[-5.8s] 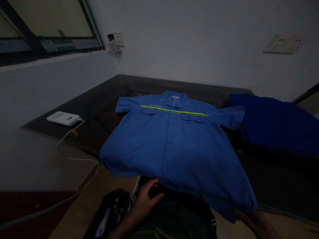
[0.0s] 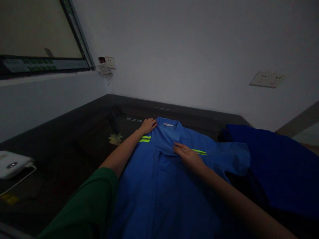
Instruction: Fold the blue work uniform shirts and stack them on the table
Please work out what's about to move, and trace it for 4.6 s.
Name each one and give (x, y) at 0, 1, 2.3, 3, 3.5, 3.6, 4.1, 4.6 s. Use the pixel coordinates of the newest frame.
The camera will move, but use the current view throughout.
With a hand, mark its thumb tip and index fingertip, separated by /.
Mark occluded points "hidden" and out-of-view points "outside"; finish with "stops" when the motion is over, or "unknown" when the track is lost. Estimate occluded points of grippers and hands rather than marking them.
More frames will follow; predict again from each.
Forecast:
light blue work shirt with neon stripes: (167, 173) (167, 178) (161, 194) (168, 183) (164, 198) (163, 200) (167, 188) (164, 186)
left hand: (157, 125)/(156, 124) (156, 130)/(156, 126) outside outside outside outside outside (156, 154)/(159, 153)
right hand: (181, 154)/(171, 154) (179, 133)/(178, 128) (139, 132)/(143, 130) (146, 136)/(145, 133) (161, 152)/(158, 149) (162, 149)/(158, 146) (162, 158)/(161, 151) (163, 159)/(161, 158)

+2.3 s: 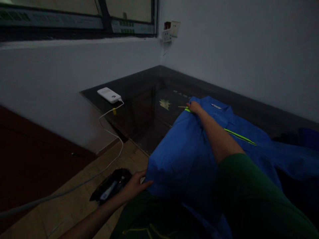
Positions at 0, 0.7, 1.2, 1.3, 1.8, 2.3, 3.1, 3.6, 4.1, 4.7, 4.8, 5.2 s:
light blue work shirt with neon stripes: (199, 153) (203, 150) (205, 154) (205, 153) (204, 152) (202, 149) (202, 146) (200, 146) stops
left hand: (156, 182)/(159, 176) (154, 186)/(155, 179) (163, 191)/(171, 190) (161, 196)/(171, 196) (177, 164)/(187, 163) (202, 124)/(205, 125) (204, 120)/(205, 122) (197, 115)/(201, 115) (203, 118)/(201, 121) (206, 125)/(204, 124) (205, 124)/(206, 121) (202, 123)/(205, 118)
right hand: (187, 104)/(190, 104) (197, 107)/(195, 104) (208, 124)/(204, 121) (210, 121)/(206, 119) (208, 129)/(208, 123) (209, 129)/(205, 129) (205, 125)/(204, 121) (203, 125)/(201, 121) (207, 122)/(206, 122) (228, 117)/(229, 114) (221, 118)/(221, 114) (204, 130)/(205, 124)

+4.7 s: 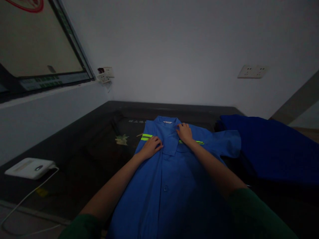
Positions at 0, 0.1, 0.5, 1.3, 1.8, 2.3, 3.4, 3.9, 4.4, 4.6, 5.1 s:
light blue work shirt with neon stripes: (167, 169) (167, 169) (166, 170) (167, 171) (168, 173) (182, 191) (175, 183) (171, 199) (163, 191) (166, 194) (162, 181)
left hand: (162, 146)/(162, 146) (162, 146)/(162, 141) (160, 145)/(161, 138) (160, 145)/(163, 138) (163, 146)/(165, 139) (228, 160)/(232, 146) (208, 122)/(207, 118) unknown
right hand: (177, 130)/(177, 127) (171, 135)/(170, 131) (163, 153)/(162, 145) (165, 151)/(164, 144) (195, 184)/(188, 177) outside unknown

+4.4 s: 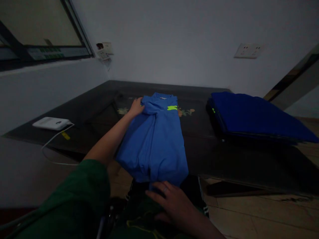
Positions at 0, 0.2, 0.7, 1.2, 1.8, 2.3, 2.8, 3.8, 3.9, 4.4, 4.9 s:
light blue work shirt with neon stripes: (155, 134) (156, 134) (155, 136) (156, 134) (156, 131) (156, 125) (156, 124) (156, 129) stops
left hand: (145, 104)/(145, 99) (140, 133)/(142, 137) (156, 184)/(157, 182) (145, 182)/(150, 177) (187, 162)/(189, 147) (183, 136)/(187, 126) (183, 138)/(189, 128) (148, 113)/(153, 113) (151, 113)/(153, 114) (148, 115)/(153, 115) (158, 116)/(161, 115)
right hand: (155, 216)/(147, 194) (181, 164)/(175, 162) (176, 119)/(177, 120) (181, 118)/(182, 112) (181, 101)/(178, 100) (173, 95)/(172, 97) (170, 96)/(172, 97) (162, 118)/(159, 120) (163, 117)/(162, 119) (165, 116)/(163, 117) (169, 113)/(164, 115)

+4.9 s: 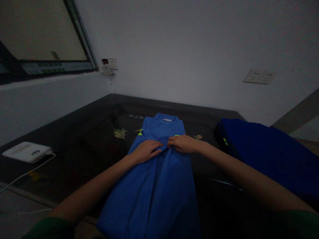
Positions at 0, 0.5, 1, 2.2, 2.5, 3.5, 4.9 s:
light blue work shirt with neon stripes: (158, 165) (157, 164) (158, 164) (158, 164) (157, 165) (158, 164) (154, 192)
left hand: (161, 151)/(164, 147) (162, 148)/(164, 141) (161, 153)/(163, 148) (160, 160)/(163, 156) (157, 157)/(162, 154) (168, 167)/(164, 174) outside
right hand: (174, 147)/(169, 149) (170, 148)/(168, 149) (166, 149)/(164, 148) (166, 149)/(167, 148) (165, 148)/(166, 148) (169, 151)/(166, 154) (167, 151)/(169, 149)

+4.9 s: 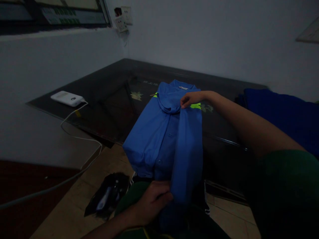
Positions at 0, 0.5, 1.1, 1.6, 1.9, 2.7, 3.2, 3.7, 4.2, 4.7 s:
light blue work shirt with neon stripes: (169, 133) (169, 129) (170, 127) (171, 124) (170, 125) (170, 124) (171, 123) (169, 122) stops
left hand: (171, 195)/(168, 208) (156, 181)/(160, 181) (150, 163)/(156, 160) (171, 108)/(174, 108) (171, 115)/(172, 115) (175, 119)/(177, 116) (184, 125)/(185, 118) (184, 124)/(185, 111) (184, 124)/(186, 111) (195, 137)/(204, 130)
right hand: (182, 110)/(184, 109) (179, 111)/(178, 111) (178, 110)/(177, 111) (183, 109)/(181, 110) (180, 110)/(179, 111) (176, 112)/(176, 110) (184, 99)/(183, 97) (195, 96)/(198, 93) (189, 96)/(195, 94) (200, 88)/(198, 90)

